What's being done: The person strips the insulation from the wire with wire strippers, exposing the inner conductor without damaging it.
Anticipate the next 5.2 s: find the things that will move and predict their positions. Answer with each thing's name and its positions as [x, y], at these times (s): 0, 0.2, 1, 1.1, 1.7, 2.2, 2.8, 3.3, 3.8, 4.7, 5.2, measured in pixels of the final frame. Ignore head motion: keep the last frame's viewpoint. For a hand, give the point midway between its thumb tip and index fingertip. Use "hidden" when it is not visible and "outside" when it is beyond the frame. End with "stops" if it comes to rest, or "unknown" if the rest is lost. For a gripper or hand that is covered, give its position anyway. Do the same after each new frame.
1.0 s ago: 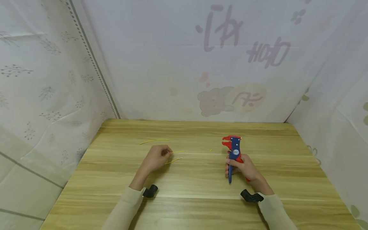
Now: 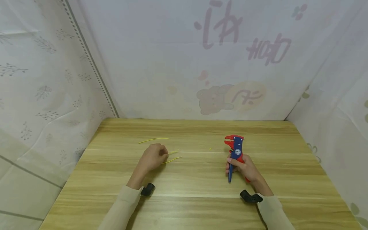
red and blue wire stripper: [236, 155] [237, 154] [237, 154] [237, 155] [236, 155] [237, 155] [236, 155] [237, 155] [237, 154] [228, 155] [224, 156]
yellow wire: [154, 139] [154, 139] [154, 139] [154, 139] [154, 139] [154, 140] [155, 140] [160, 143] [168, 144] [178, 146] [183, 147]
left hand: [163, 157] [163, 157] [159, 145] [158, 142] [155, 139] [153, 141] [154, 143] [159, 144] [167, 146] [177, 147] [182, 147]
right hand: [224, 161] [224, 160] [224, 161] [224, 161] [224, 161] [224, 161] [223, 161] [224, 160] [224, 160] [216, 162] [212, 163]

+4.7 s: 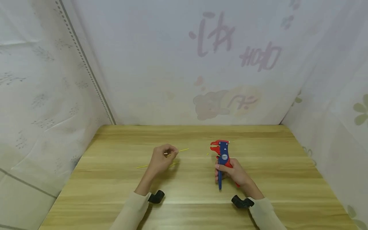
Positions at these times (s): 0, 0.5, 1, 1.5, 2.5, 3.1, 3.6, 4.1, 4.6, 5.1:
red and blue wire stripper: [224, 160] [220, 161] [217, 163] [215, 165] stops
yellow wire: [175, 151] [180, 153] [182, 152] [186, 154] stops
left hand: [174, 152] [178, 153] [180, 153] [183, 155] [185, 156] stops
right hand: [213, 167] [208, 169] [205, 171] [204, 173] [203, 176] stops

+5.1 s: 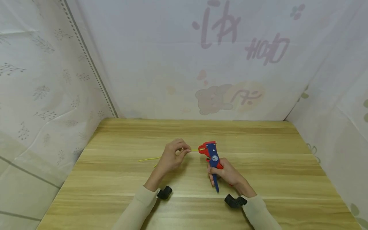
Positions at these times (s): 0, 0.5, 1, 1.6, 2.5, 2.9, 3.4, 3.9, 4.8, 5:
red and blue wire stripper: [215, 161] [216, 161] [215, 162] [215, 161] [213, 161] [216, 160] [225, 155] [231, 153] [241, 153] [243, 155]
yellow wire: [190, 150] [190, 150] [190, 151] [190, 151] [190, 151] [183, 149] [174, 145] [168, 147] [162, 150] [161, 151]
left hand: [187, 152] [188, 153] [187, 153] [187, 153] [186, 153] [181, 151] [172, 148] [167, 148] [161, 152] [160, 153]
right hand: [204, 172] [204, 172] [204, 172] [204, 171] [203, 170] [205, 169] [213, 162] [221, 156] [235, 155] [238, 158]

